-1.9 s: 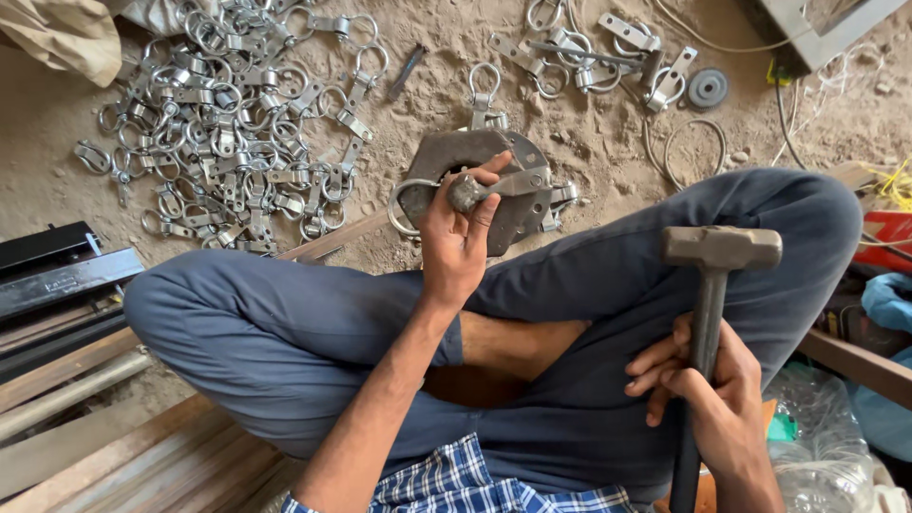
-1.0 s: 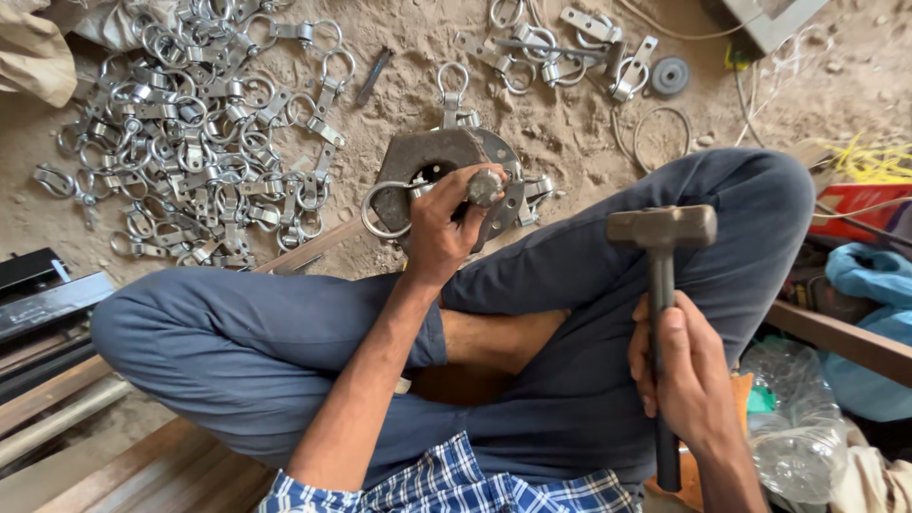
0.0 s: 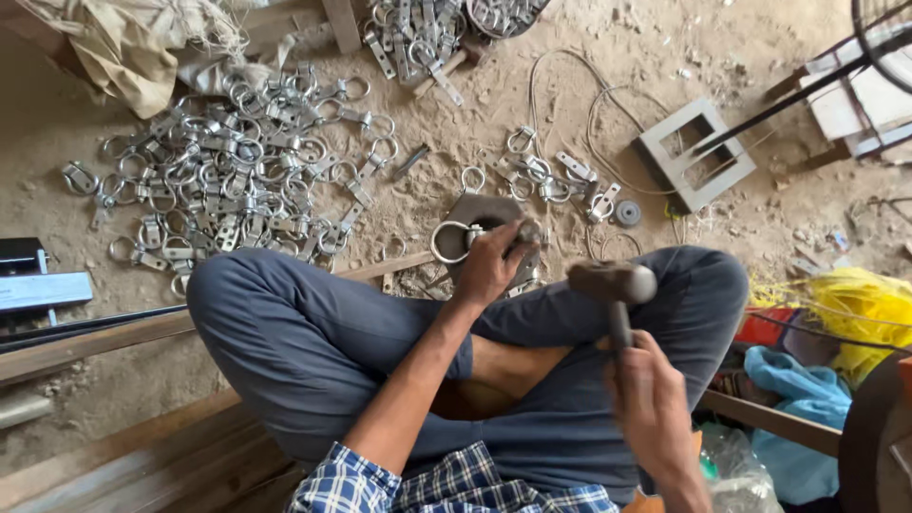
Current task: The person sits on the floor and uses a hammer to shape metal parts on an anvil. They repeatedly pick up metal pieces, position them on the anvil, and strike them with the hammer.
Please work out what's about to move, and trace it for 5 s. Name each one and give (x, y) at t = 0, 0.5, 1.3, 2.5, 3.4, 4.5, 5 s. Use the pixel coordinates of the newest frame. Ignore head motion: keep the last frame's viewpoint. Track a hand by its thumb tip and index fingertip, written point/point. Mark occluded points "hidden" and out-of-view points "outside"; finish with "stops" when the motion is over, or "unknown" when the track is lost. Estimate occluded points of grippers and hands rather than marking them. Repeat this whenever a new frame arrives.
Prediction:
small sledge hammer with black handle: (618, 316) (671, 344) (665, 336) (862, 314) (654, 352) (645, 339) (641, 340)
steel punch rod: (524, 235) (499, 214) (502, 210) (532, 234) (536, 231) (508, 215) (529, 220)
metal strap bracket with ring: (475, 237) (492, 227) (498, 222) (479, 242) (482, 243) (496, 227) (485, 229)
left hand: (531, 244)/(527, 228) (526, 222)/(526, 210) (528, 216)/(528, 206) (537, 242)/(536, 218) (543, 245)/(539, 222) (537, 223)/(536, 211) (542, 225)/(536, 206)
right hand: (634, 345)/(608, 348) (682, 356)/(644, 364) (679, 350)/(640, 356) (721, 321)/(707, 333) (664, 368)/(631, 378) (661, 348)/(624, 369) (657, 348)/(620, 366)

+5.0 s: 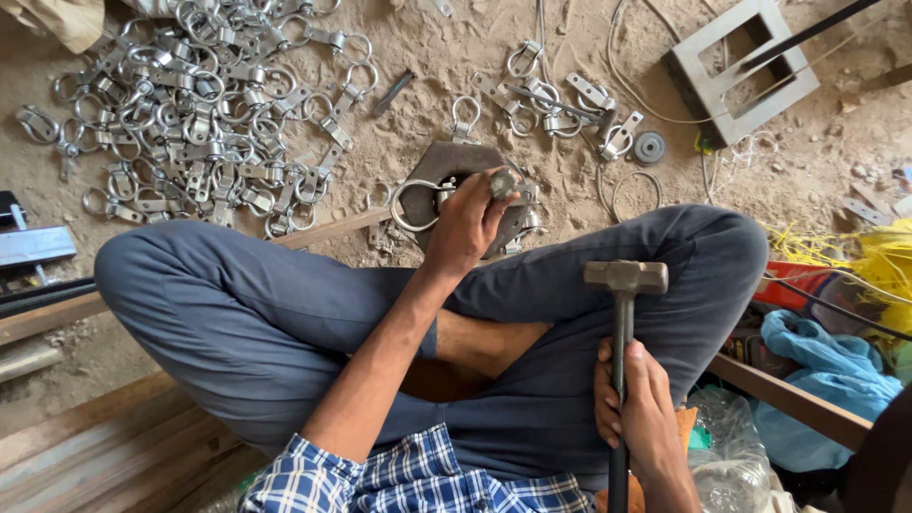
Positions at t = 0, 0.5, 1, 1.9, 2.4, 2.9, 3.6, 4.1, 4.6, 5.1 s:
small sledge hammer with black handle: (623, 328) (795, 326) (570, 314) (635, 326) (590, 290) (594, 251) (654, 329) (653, 325) (735, 265) (631, 290)
steel punch rod: (500, 188) (514, 208) (508, 203) (481, 180) (516, 200) (499, 222) (463, 195) (491, 189) (510, 196) (506, 200)
metal strap bracket with ring: (449, 200) (447, 215) (441, 214) (463, 199) (451, 207) (437, 227) (454, 194) (456, 191) (440, 202) (448, 199)
left hand: (515, 194)/(510, 171) (515, 212)/(516, 184) (514, 213)/(511, 189) (507, 187)/(506, 174) (515, 207)/(516, 178) (513, 216)/(509, 186) (494, 202)/(496, 188) (514, 199)/(510, 182) (518, 211)/(511, 187) (513, 213)/(506, 189)
right hand: (639, 339)/(598, 355) (705, 346)/(698, 338) (574, 351)/(572, 352) (648, 344)/(607, 359) (597, 321)/(595, 329) (614, 284)/(599, 307) (668, 346)/(625, 365) (660, 348)/(623, 363) (663, 327)/(657, 329) (629, 337)/(631, 342)

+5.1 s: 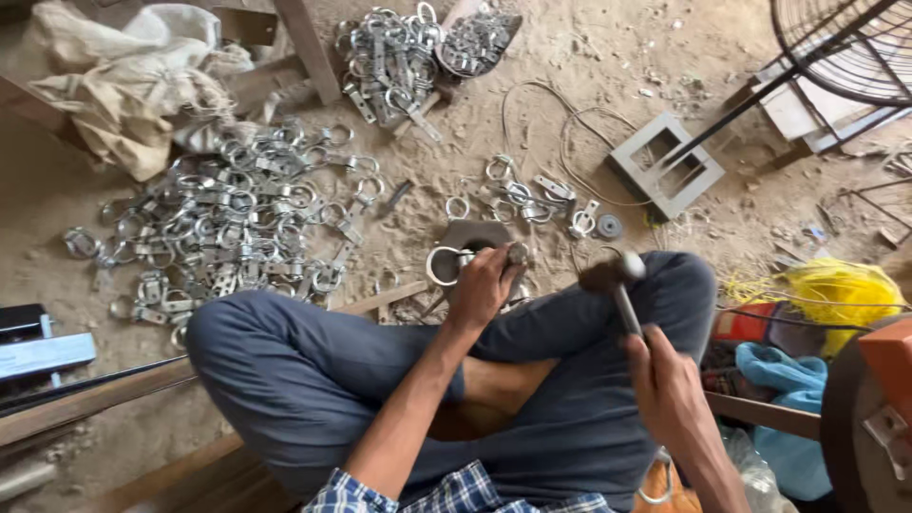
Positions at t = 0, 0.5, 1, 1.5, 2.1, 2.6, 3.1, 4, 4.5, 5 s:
small sledge hammer with black handle: (626, 308) (665, 351) (661, 346) (615, 304) (569, 286) (635, 364) (627, 351) (600, 285) (571, 300) (632, 361)
steel punch rod: (514, 256) (485, 251) (501, 248) (525, 249) (520, 267) (488, 255) (485, 248) (524, 269) (525, 253) (478, 241)
metal strap bracket with ring: (469, 261) (482, 252) (484, 248) (470, 258) (475, 266) (471, 258) (471, 250) (466, 275) (476, 250) (473, 249)
left hand: (522, 266)/(513, 249) (510, 251)/(508, 241) (523, 252)/(517, 241) (526, 261)/(521, 240) (534, 268)/(525, 250) (507, 258)/(505, 247) (511, 250)/(509, 241) (527, 267)/(523, 245) (522, 275)/(523, 250) (503, 244)/(503, 235)
right hand: (633, 343)/(634, 351) (680, 371)/(645, 381) (678, 361)/(641, 375) (610, 336)/(597, 337) (584, 332)/(593, 331) (646, 381)/(621, 398) (642, 366)/(614, 383) (593, 310)/(596, 320) (570, 334)/(563, 357) (638, 375)/(612, 394)

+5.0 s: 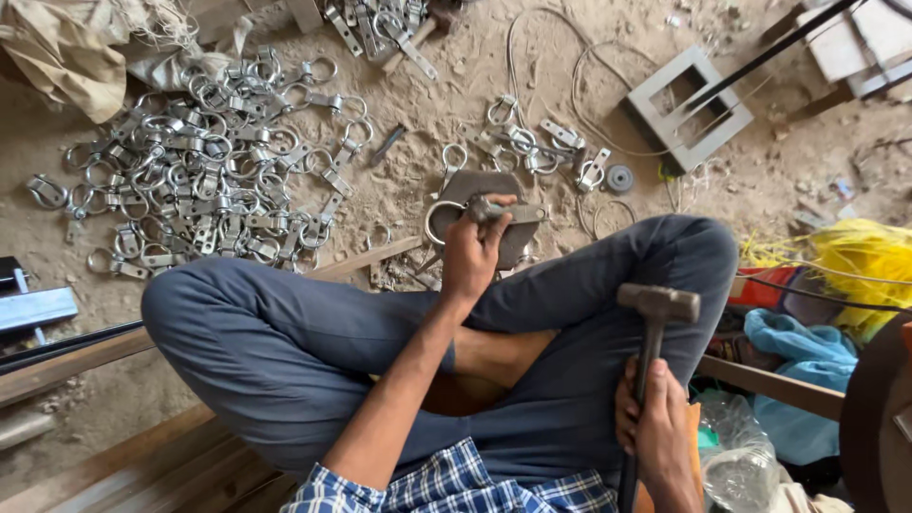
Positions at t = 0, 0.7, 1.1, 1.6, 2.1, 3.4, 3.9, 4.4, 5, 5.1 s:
small sledge hammer with black handle: (650, 345) (644, 339) (653, 280) (644, 256) (654, 337) (637, 269) (652, 334) (647, 327) (622, 311) (645, 293)
steel punch rod: (482, 209) (510, 201) (533, 212) (533, 192) (493, 193) (527, 202) (488, 202) (497, 215) (535, 216) (536, 222)
left hand: (510, 213)/(511, 202) (530, 206)/(523, 189) (537, 219)/(534, 191) (540, 209)/(529, 191) (520, 201)/(517, 193) (538, 204)/(526, 184) (517, 204)/(513, 193) (526, 218)/(520, 203) (536, 226)/(531, 202) (539, 228)/(535, 203)
right hand: (657, 361)/(625, 379) (656, 352)/(622, 375) (637, 325)/(624, 345) (650, 296)/(632, 320) (669, 353)/(635, 378) (640, 298)/(609, 312) (660, 360)/(628, 369) (662, 345)/(623, 362) (627, 336)/(603, 353) (640, 334)/(632, 344)

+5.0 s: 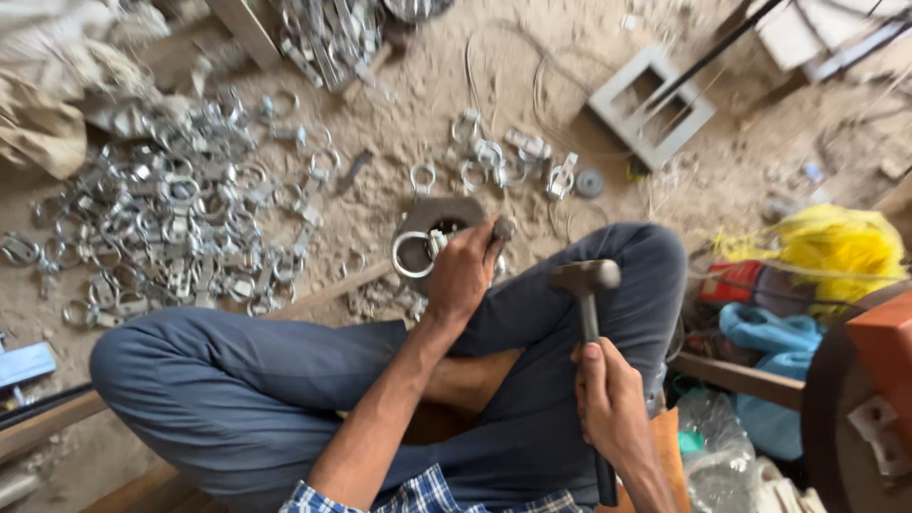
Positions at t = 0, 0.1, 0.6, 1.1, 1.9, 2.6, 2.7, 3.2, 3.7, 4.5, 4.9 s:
small sledge hammer with black handle: (590, 322) (608, 303) (578, 284) (615, 349) (613, 339) (611, 335) (609, 333) (720, 320) (611, 296) (638, 328) (638, 325)
steel punch rod: (500, 232) (501, 239) (520, 264) (405, 224) (395, 226) (488, 231) (497, 240) (500, 239) (478, 257) (469, 226) (480, 222)
metal strap bracket with ring: (437, 245) (440, 253) (454, 248) (454, 248) (454, 248) (447, 236) (444, 237) (442, 250) (446, 247) (454, 232) (447, 239)
left hand: (502, 242)/(495, 220) (505, 244)/(498, 221) (510, 265)/(514, 250) (436, 242)/(417, 240) (414, 235)/(416, 233) (502, 235)/(500, 218) (503, 240)/(502, 217) (501, 250)/(499, 221) (495, 255)/(496, 229) (499, 229)/(489, 218) (502, 229)/(495, 218)
right hand: (596, 347)/(576, 364) (606, 345)/(601, 355) (594, 320)/(583, 330) (624, 375)/(597, 391) (626, 359)/(595, 382) (627, 355)/(598, 382) (627, 353)/(596, 380) (653, 366)/(657, 364) (617, 329)/(599, 353) (648, 351)/(614, 373) (647, 350)/(613, 370)

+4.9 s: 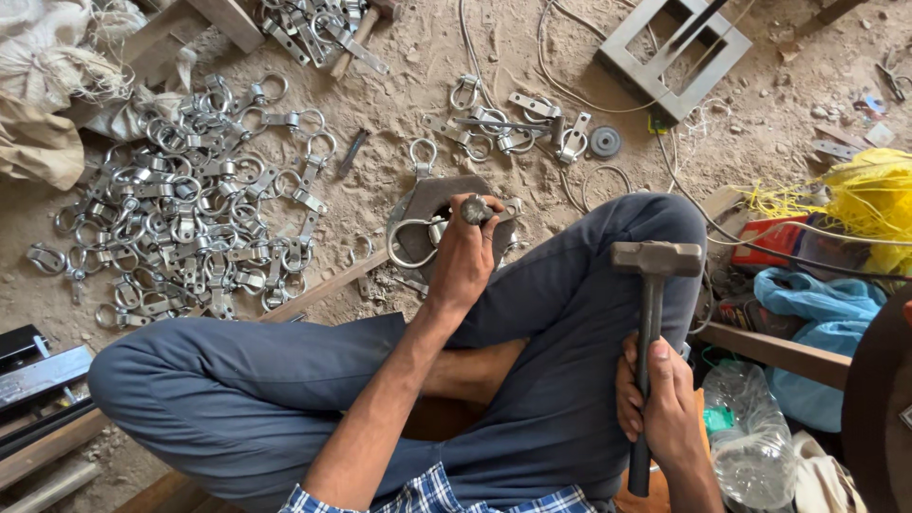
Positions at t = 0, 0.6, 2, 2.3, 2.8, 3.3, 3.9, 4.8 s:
small sledge hammer with black handle: (651, 311) (619, 275) (531, 180) (523, 179) (492, 189) (506, 189) (484, 181) (491, 185)
steel punch rod: (475, 211) (503, 217) (447, 212) (367, 225) (380, 243) (390, 245) (378, 251) (349, 257)
metal strap bracket with ring: (442, 231) (441, 239) hidden (469, 248) (453, 252) (460, 250) (445, 248) (441, 250)
hexagonal iron anvil block: (450, 224) (450, 224) (440, 240) (461, 252) (448, 255) (454, 253) (440, 250) (436, 252)
left hand: (499, 216)/(490, 204) (508, 229)/(504, 199) (455, 234)/(447, 216) (433, 245)/(356, 223) (417, 246)/(393, 251) (414, 237)/(403, 246) (398, 232)/(413, 241) (407, 250)/(378, 269)
right hand: (661, 338)/(625, 359) (608, 327)/(585, 331) (516, 196)/(525, 200) (508, 217)/(515, 206) (470, 226)/(487, 209) (479, 222)/(498, 212) (465, 221)/(484, 211) (464, 220)/(484, 216)

